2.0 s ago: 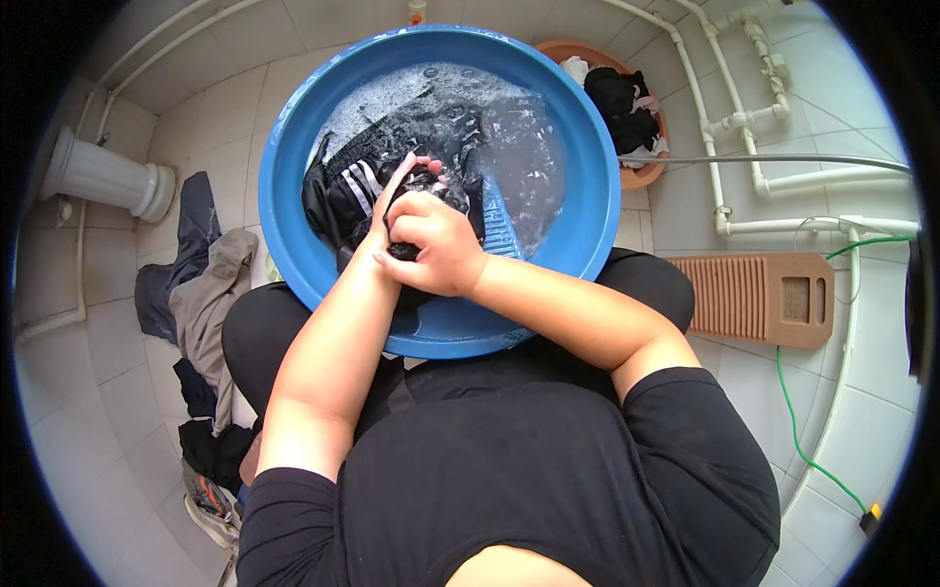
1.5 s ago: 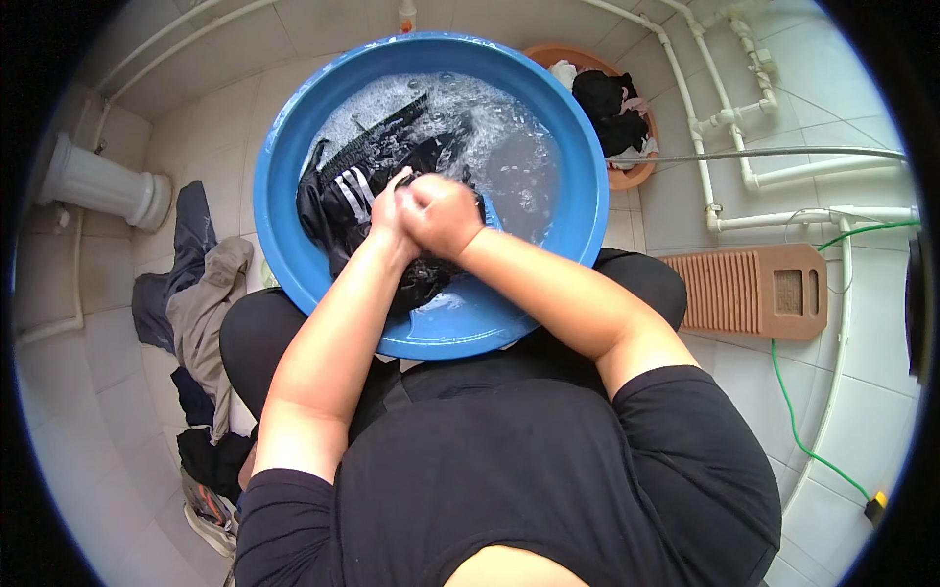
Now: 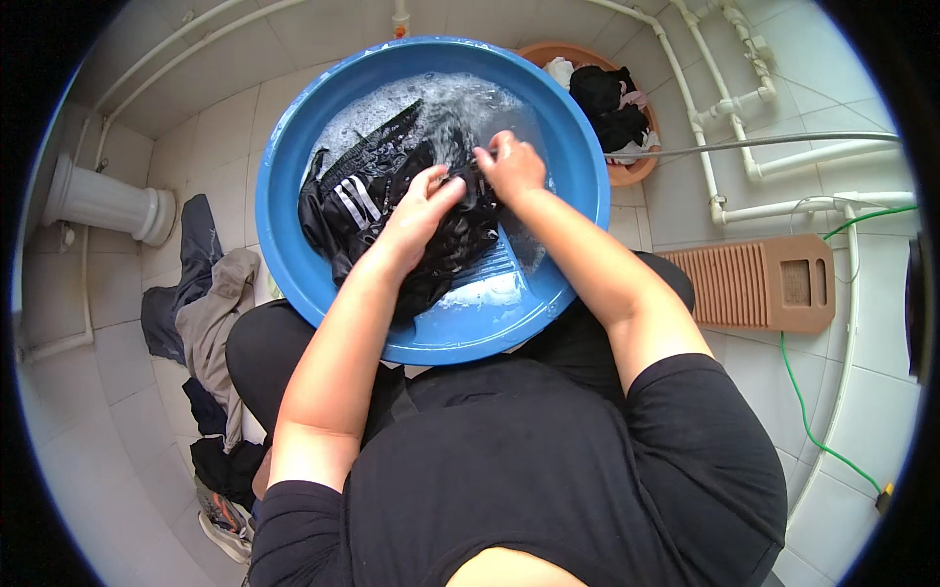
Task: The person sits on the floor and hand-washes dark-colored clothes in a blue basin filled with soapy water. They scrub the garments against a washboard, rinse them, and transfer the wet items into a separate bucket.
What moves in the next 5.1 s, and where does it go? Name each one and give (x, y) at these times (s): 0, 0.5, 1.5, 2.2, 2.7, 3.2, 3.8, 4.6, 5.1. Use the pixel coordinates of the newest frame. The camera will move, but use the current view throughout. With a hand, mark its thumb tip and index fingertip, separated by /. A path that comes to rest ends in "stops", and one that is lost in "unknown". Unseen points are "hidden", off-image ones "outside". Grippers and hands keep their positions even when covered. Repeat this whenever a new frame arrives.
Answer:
left hand: (456, 179)/(445, 171) (428, 252)/(427, 231) (421, 189)/(437, 188) (388, 184)/(412, 191) (404, 179)/(437, 180) (413, 168)/(423, 168) (396, 178)/(425, 180) (409, 171)/(417, 162) (397, 167)/(431, 178)
right hand: (477, 150)/(495, 150) (477, 167)/(496, 176) (493, 143)/(512, 118) (398, 258)/(404, 240) (412, 202)/(425, 192) (477, 160)/(493, 142) (405, 179)/(424, 189) (463, 161)/(478, 146) (405, 196)/(426, 200)

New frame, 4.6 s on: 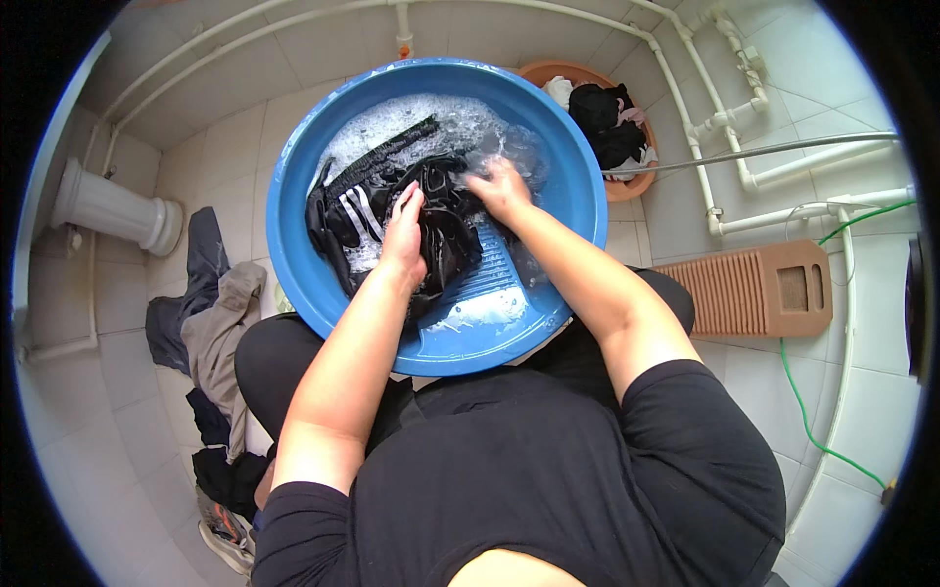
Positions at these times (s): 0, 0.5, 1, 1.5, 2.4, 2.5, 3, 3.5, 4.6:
black track pants with white stripes: (408, 220) (393, 217) (415, 234) (404, 225) (441, 241) (437, 236) (480, 222) (483, 232) (406, 130)
left hand: (415, 189)/(422, 180) (403, 185)/(435, 196) (387, 206)/(348, 178) (476, 256)/(499, 239) (399, 220)/(379, 186) (392, 215)/(390, 186) (439, 186)/(394, 110) (496, 177)/(460, 120) (228, 12)/(253, 4)
right hand: (467, 180)/(480, 165) (411, 213)/(431, 217) (443, 230)/(439, 206) (448, 170)/(459, 176) (496, 324)/(494, 259) (517, 298)/(517, 265) (604, 246)/(582, 227) (461, 130)/(439, 103) (528, 62)/(485, 63)

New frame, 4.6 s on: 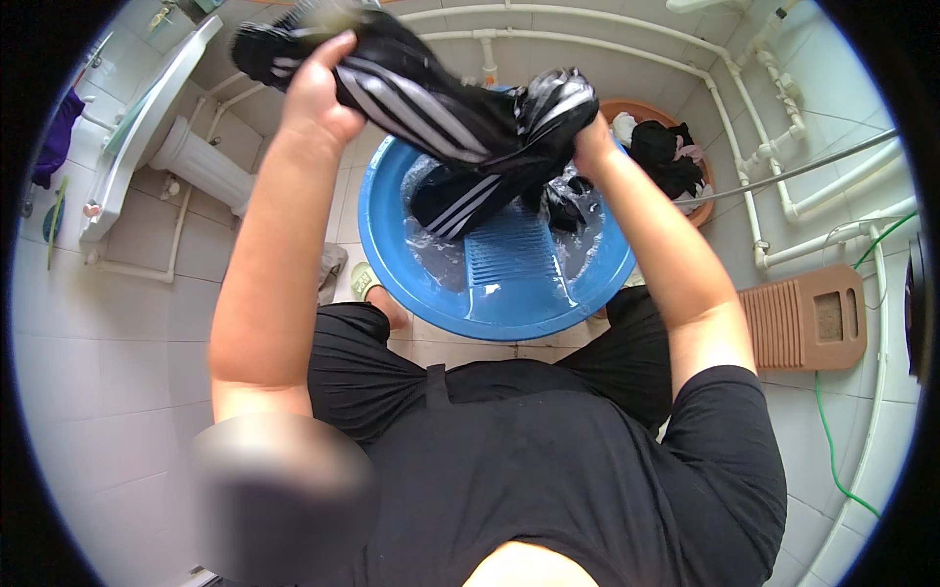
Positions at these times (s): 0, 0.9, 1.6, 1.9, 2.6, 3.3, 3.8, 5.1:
black track pants with white stripes: (470, 132) (465, 141) (415, 133) (469, 156) (451, 208) (465, 209) (456, 227) (445, 218)
left hand: (350, 33)/(365, 30) (450, 96)/(442, 58) (440, 195)/(427, 140) (465, 179)/(453, 149) (498, 204)/(490, 174) (474, 169)/(485, 183) (492, 213)/(487, 201) (486, 216)/(484, 213)
right hand: (565, 87)/(535, 89) (467, 194)/(481, 157) (458, 6)/(436, 2) (559, 79)/(538, 74) (523, 183)/(541, 174) (513, 187)/(528, 184) (516, 208)/(535, 191) (495, 241)/(506, 222)

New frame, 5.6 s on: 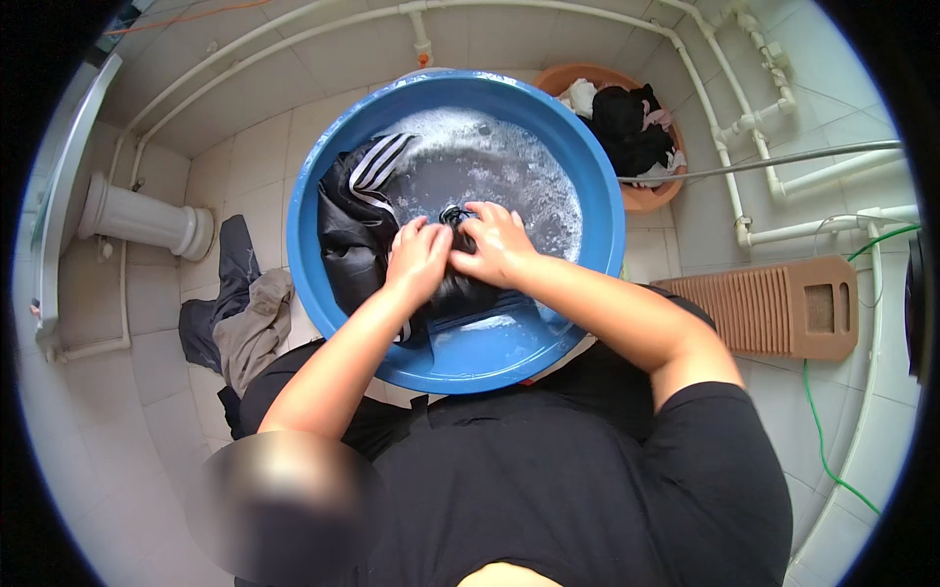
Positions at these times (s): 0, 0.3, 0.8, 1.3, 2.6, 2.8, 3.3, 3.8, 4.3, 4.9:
black track pants with white stripes: (389, 247) (389, 251) (386, 256) (392, 248) (383, 210) (388, 202) (418, 148) (439, 186) (409, 248) (406, 235)
left hand: (449, 237)/(444, 229) (462, 251)/(455, 256) (464, 280)/(460, 275) (423, 210)/(434, 211) (419, 218)/(404, 198) (426, 229)/(423, 194) (385, 147)/(362, 76) (426, 250)/(422, 205) (402, 274)/(409, 224) (444, 252)/(443, 225)
right hand: (453, 257)/(466, 230) (458, 278)/(470, 262) (469, 316)/(475, 290) (461, 239)/(472, 247) (491, 187)/(505, 186) (482, 212)/(491, 178) (483, 151)/(462, 138) (498, 102)/(417, 102) (486, 192)/(477, 185) (465, 246)/(484, 248)

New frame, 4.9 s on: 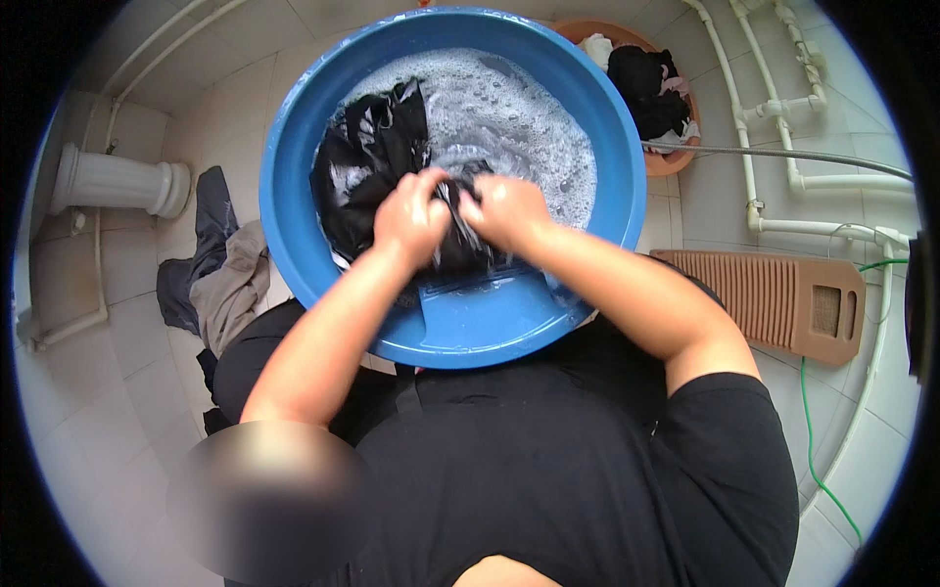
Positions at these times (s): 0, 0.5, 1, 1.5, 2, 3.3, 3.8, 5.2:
black track pants with white stripes: (397, 183) (392, 196) (395, 195) (422, 166) (462, 139) (431, 121) (429, 106) (457, 209)
left hand: (439, 204)/(439, 173) (459, 212)/(453, 188) (450, 204)/(449, 188) (386, 229)/(381, 193) (456, 190)/(434, 78) (427, 155)/(407, 143) (418, 161)/(394, 151) (379, 221)/(377, 179)
right hand: (462, 199)/(483, 202) (462, 233)/(477, 211) (463, 243)/(475, 205) (555, 151)/(576, 129) (496, 120)/(482, 81) (470, 136)/(462, 112) (477, 124)/(467, 109) (515, 241)/(491, 182)

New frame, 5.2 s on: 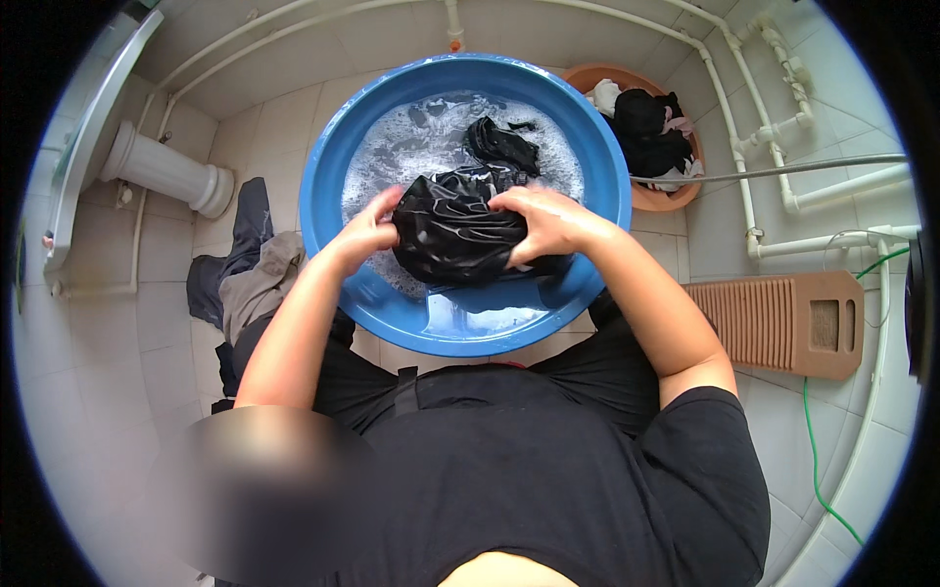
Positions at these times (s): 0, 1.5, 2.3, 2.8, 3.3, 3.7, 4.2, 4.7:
black track pants with white stripes: (467, 223) (485, 231) (499, 247) (495, 240) (486, 232) (438, 205) (422, 177) (437, 163)
left hand: (400, 227)/(403, 194) (449, 194)/(437, 196) (468, 223)/(459, 225) (481, 253)/(464, 237) (456, 197)/(459, 210) (376, 166)/(367, 184) (431, 241)/(391, 191) (444, 220)/(429, 171)
right hand: (514, 252)/(497, 200) (468, 209)/(479, 196) (469, 238)/(484, 232) (477, 280)/(485, 239) (460, 216)/(465, 210) (501, 240)/(498, 178) (473, 167)/(475, 150) (506, 153)/(504, 133)

